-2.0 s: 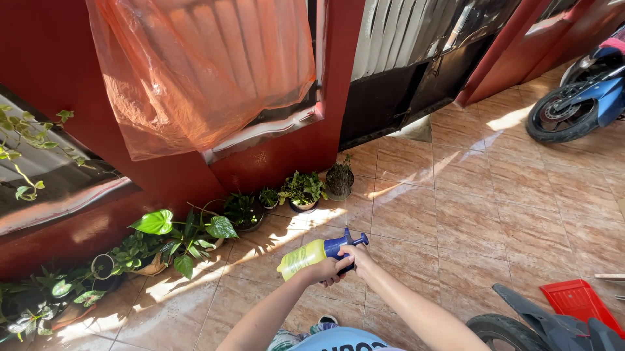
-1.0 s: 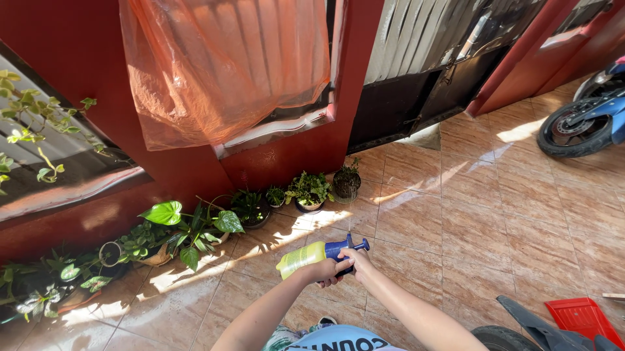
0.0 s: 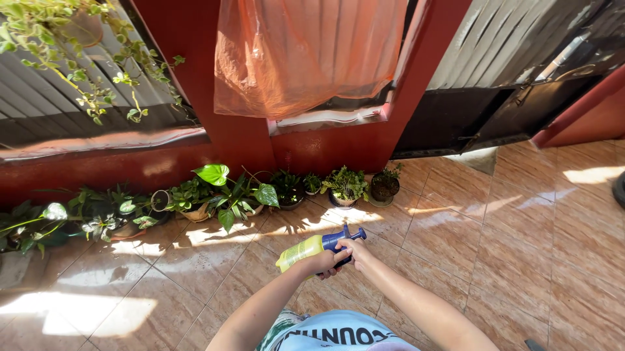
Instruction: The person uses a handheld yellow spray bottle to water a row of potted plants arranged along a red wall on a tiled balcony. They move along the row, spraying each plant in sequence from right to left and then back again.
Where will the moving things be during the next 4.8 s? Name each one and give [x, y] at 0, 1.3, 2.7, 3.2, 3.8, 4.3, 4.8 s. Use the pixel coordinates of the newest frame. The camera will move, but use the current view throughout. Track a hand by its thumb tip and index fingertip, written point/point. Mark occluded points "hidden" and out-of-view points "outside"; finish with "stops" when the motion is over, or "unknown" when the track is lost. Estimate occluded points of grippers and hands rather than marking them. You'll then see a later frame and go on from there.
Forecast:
yellow spray bottle with blue pump top: [313, 248] [321, 249] [321, 238] [312, 217] [289, 237] [284, 242] [272, 242]
left hand: [352, 249]/[339, 270] [355, 244]/[343, 267] [358, 253]/[344, 257] [338, 232]/[332, 232] [315, 268]/[307, 258] [308, 276]/[302, 267] [301, 263]/[296, 259]
right hand: [340, 250]/[345, 241] [355, 230]/[358, 229] [343, 239]/[346, 238] [332, 214]/[340, 210] [314, 239]/[322, 232] [311, 241]/[321, 237] [319, 222]/[323, 212]

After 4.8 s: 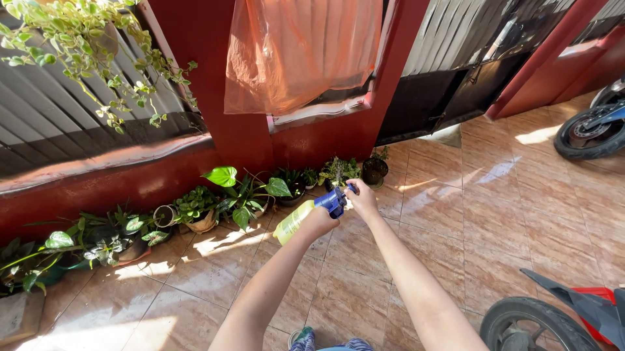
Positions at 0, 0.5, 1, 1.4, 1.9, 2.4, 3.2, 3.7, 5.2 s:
yellow spray bottle with blue pump top: [309, 214] [288, 217] [260, 230] [266, 239] [290, 238] [300, 242] [274, 248] [223, 255] [159, 272]
left hand: [340, 224]/[332, 224] [326, 221]/[315, 223] [300, 232]/[292, 230] [309, 243]/[298, 243] [332, 246]/[322, 247] [345, 250]/[332, 250] [311, 246]/[306, 253] [258, 254]/[254, 262] [195, 267]/[193, 274]
right hand: [346, 190]/[347, 181] [326, 182]/[331, 170] [280, 214]/[283, 217] [288, 226]/[292, 224] [312, 226]/[315, 225] [323, 230]/[325, 227] [288, 233]/[293, 225] [238, 243]/[245, 235] [175, 257]/[183, 251]

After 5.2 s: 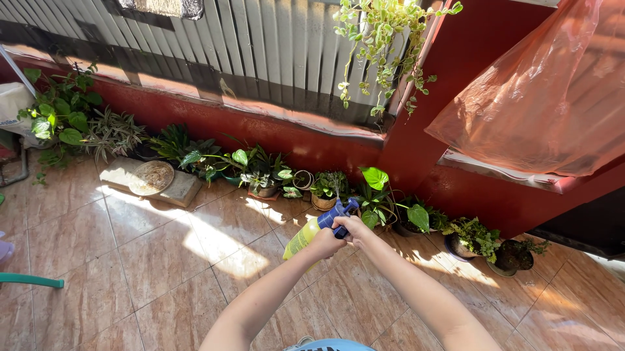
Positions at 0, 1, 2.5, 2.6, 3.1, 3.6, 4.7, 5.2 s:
yellow spray bottle with blue pump top: [315, 228] [321, 207] [245, 183] [237, 179] [230, 190] [233, 208] [260, 236] [277, 238]
left hand: [346, 244]/[339, 248] [348, 208]/[343, 217] [259, 187]/[256, 192] [256, 181]/[250, 192] [248, 194]/[248, 201] [252, 210]/[250, 216] [283, 239]/[279, 246] [302, 249]/[293, 256]
right hand: [331, 225]/[336, 223] [328, 201]/[332, 196] [246, 139]/[244, 131] [241, 132]/[236, 126] [224, 182]/[248, 155] [235, 198]/[240, 195] [268, 228]/[273, 227] [282, 231]/[288, 231]

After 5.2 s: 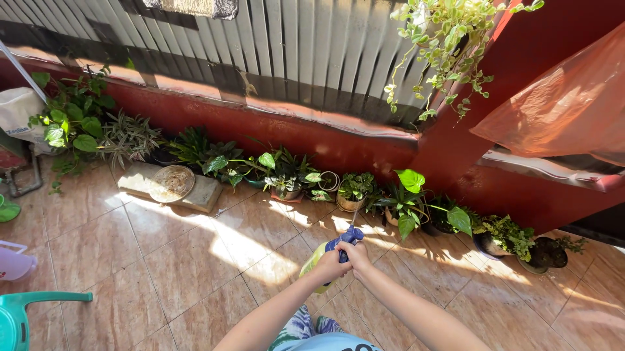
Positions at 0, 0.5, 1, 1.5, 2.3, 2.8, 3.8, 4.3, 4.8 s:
yellow spray bottle with blue pump top: [327, 255] [301, 251] [224, 237] [202, 230] [201, 230] [199, 230] [192, 230] [198, 223] [189, 203]
left hand: [354, 266]/[344, 273] [324, 256]/[320, 258] [250, 237]/[248, 241] [224, 232]/[221, 241] [225, 236]/[221, 244] [223, 236]/[218, 243] [218, 235]/[213, 241] [222, 225]/[218, 232] [213, 204]/[210, 211]
right hand: [335, 249]/[339, 248] [306, 242]/[311, 242] [230, 225]/[236, 223] [202, 221]/[209, 220] [193, 222]/[202, 220] [194, 222]/[202, 220] [188, 225]/[197, 221] [193, 215]/[203, 213] [189, 195]/[194, 192]

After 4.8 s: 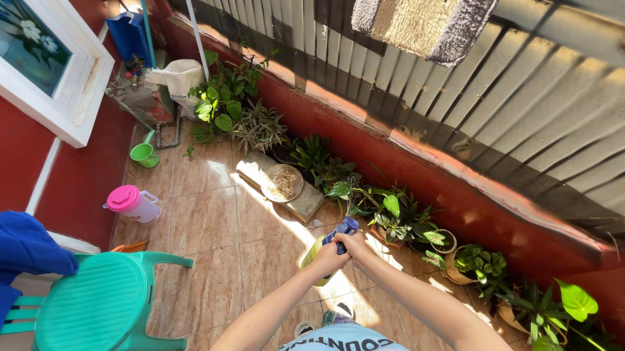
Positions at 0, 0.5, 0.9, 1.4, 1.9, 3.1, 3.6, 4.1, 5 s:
yellow spray bottle with blue pump top: [327, 248] [330, 229] [337, 216] [335, 220] [317, 204] [267, 164] [266, 168] [261, 173] [273, 182]
left hand: [350, 258]/[344, 263] [353, 237]/[347, 242] [359, 222]/[352, 227] [355, 224]/[350, 230] [337, 209]/[331, 214] [285, 169]/[279, 175] [284, 175]/[279, 180] [279, 178]/[274, 184] [289, 185]/[282, 191]
right hand: [331, 241]/[335, 238] [333, 223]/[338, 220] [338, 208]/[343, 204] [337, 212]/[340, 209] [319, 196]/[323, 195] [267, 157]/[275, 157] [269, 161]/[276, 161] [260, 164]/[268, 164] [276, 167]/[293, 167]

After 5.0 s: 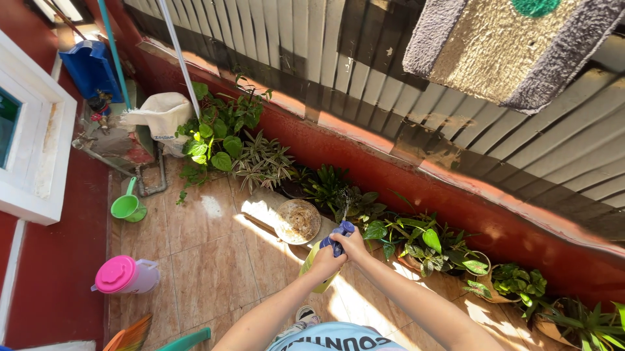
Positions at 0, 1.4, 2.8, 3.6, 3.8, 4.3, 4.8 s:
yellow spray bottle with blue pump top: [325, 253] [293, 252] [224, 186] [193, 190] [185, 188] [198, 207] [210, 202]
left hand: [347, 257]/[339, 263] [319, 243]/[311, 250] [247, 182]/[243, 183] [210, 184]/[210, 189] [204, 181]/[204, 186] [216, 200]/[216, 207] [227, 197]/[227, 205]
right hand: [328, 236]/[341, 228] [296, 231]/[293, 219] [224, 178]/[228, 169] [186, 181]/[191, 175] [179, 180]/[185, 173] [190, 196]/[198, 190] [204, 191]/[214, 185]

